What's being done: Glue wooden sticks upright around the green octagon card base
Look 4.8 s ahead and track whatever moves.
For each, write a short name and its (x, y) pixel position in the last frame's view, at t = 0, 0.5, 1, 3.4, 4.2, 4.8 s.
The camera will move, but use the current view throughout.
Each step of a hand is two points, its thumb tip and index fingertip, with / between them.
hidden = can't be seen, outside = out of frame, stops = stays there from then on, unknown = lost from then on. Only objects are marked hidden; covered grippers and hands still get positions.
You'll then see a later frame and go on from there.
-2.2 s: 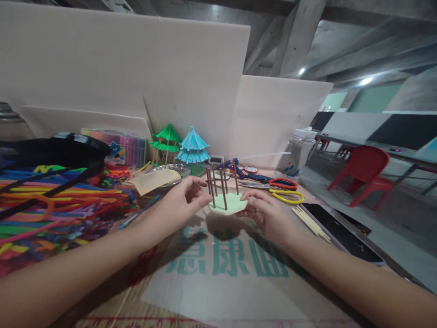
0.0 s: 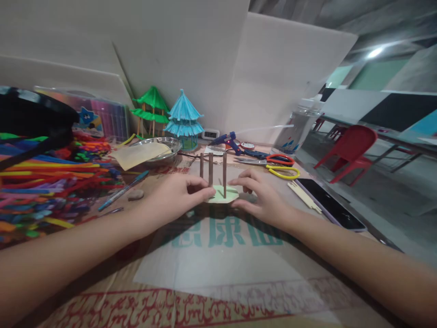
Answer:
green octagon card base with upright sticks: (221, 194) (225, 192) (233, 188) (225, 190) (222, 194) (224, 198)
left hand: (215, 190)/(207, 201) (214, 181)/(209, 180) (219, 189)/(214, 186) (222, 198)/(203, 170) (213, 203)/(205, 195) (218, 209)/(209, 206)

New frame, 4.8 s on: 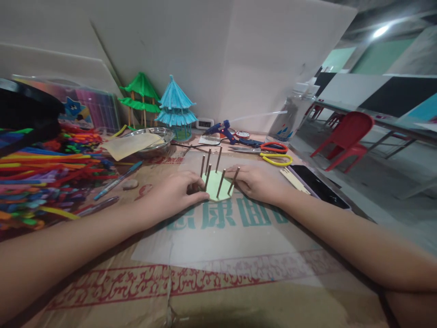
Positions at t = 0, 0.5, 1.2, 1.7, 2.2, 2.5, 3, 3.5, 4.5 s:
green octagon card base with upright sticks: (217, 185) (215, 184) (213, 177) (221, 178) (223, 176) (230, 175) (228, 174) (214, 186) (213, 187)
left hand: (211, 195)/(203, 193) (207, 182)/(202, 185) (203, 169)/(200, 175) (202, 171)/(201, 168) (203, 166)/(202, 159) (209, 177)/(206, 179) (209, 176)/(206, 178) (197, 178)/(200, 176) (197, 189)/(199, 184)
right hand: (233, 180)/(220, 179) (232, 182)/(221, 175) (235, 183)/(227, 178) (240, 183)/(236, 185) (242, 181)/(238, 180) (245, 176)/(244, 174) (246, 175)/(243, 174) (226, 200)/(228, 194) (219, 188)/(220, 194)

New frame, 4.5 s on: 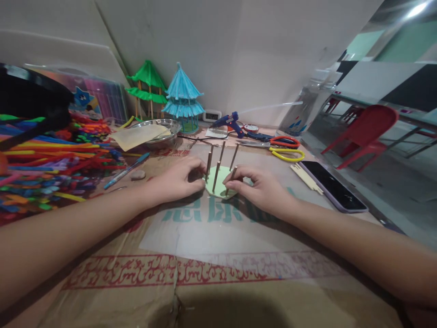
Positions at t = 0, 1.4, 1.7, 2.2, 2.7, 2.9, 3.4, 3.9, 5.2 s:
brown wooden stick: hidden hidden hidden (205, 143) (263, 138) (257, 142) (256, 147) (257, 146) (251, 149)
left hand: (203, 182)/(205, 178) (206, 176)/(205, 172) (200, 170)/(204, 172) (200, 171)/(204, 171) (208, 165)/(207, 160) (210, 169)/(207, 169) (212, 175)/(208, 177) (211, 177)/(213, 177) (208, 185)/(199, 169)
right hand: (226, 183)/(227, 188) (249, 151)/(249, 165) (234, 148)/(232, 151) (214, 143)/(215, 144) (259, 144)/(259, 146) (251, 151)/(254, 153) (252, 150)/(255, 161) (253, 147)/(256, 158) (248, 154)/(254, 164)

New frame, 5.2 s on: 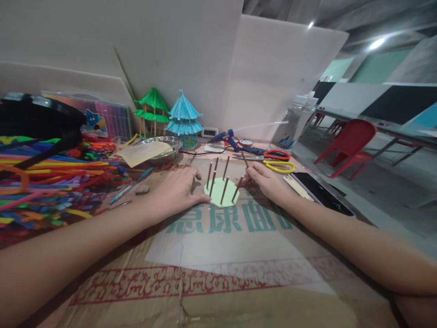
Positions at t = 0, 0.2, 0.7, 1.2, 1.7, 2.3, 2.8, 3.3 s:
brown wooden stick: (246, 163) (244, 168) (243, 169) (229, 191) (205, 165) (195, 160) (187, 146) (177, 128)
left hand: (208, 197)/(199, 182) (201, 184)/(195, 176) (193, 155)/(192, 154) (226, 192)/(229, 199) (198, 140)/(201, 148) (191, 138)/(196, 144) (187, 119)/(179, 125) (182, 116)/(174, 121)
right hand: (243, 167)/(249, 177) (242, 172)/(248, 181) (241, 180)/(240, 190) (225, 208)/(228, 216) (221, 210)/(222, 222) (219, 214)/(222, 227) (240, 150)/(242, 141) (226, 143)/(228, 144)

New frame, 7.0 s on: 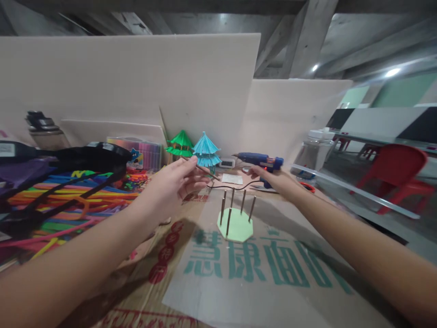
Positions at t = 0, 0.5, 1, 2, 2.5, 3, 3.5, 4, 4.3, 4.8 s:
brown wooden stick: (206, 170) (205, 170) (221, 199) (255, 218) (255, 218) (246, 225) (244, 227) stops
blue hot glue gun: (259, 160) (240, 170) stops
left hand: (196, 160)/(201, 166) (201, 154)/(200, 164) (222, 178)/(212, 187) (210, 194)/(206, 196) (227, 231)/(224, 195) unknown
right hand: (251, 167)/(249, 174) (238, 175)/(240, 175) (263, 176)/(262, 178) (251, 220)/(248, 224) (251, 216)/(251, 222) (243, 225)/(246, 231) (243, 226)/(245, 232) (243, 227)/(245, 234) stops

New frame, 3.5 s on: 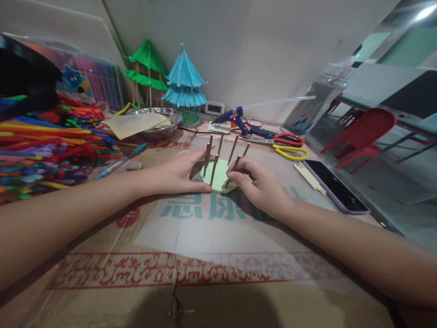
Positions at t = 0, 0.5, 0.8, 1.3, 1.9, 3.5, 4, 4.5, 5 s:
green octagon card base with upright sticks: (219, 176) (219, 176) (219, 175) (219, 176) (222, 175) (223, 176) (223, 177) (226, 164) (228, 164)
brown wooden stick: (231, 172) (231, 173) (230, 174) (231, 174) (230, 175) (230, 175) (224, 178) (222, 194) (224, 195)
left hand: (213, 191)/(224, 151) (213, 191)/(224, 156) (213, 191)/(225, 153) (213, 191)/(224, 153) (213, 190)/(223, 155) (208, 190)/(217, 156) (208, 189)/(219, 145) (209, 180)/(217, 135) (210, 180)/(220, 140)
right hand: (229, 173)/(230, 179) (229, 173)/(231, 180) (228, 174)/(231, 181) (228, 175)/(232, 182) (234, 174)/(233, 155) (355, 185)/(311, 190) (251, 142)/(244, 147) (263, 138)/(252, 142) (264, 138)/(254, 142)

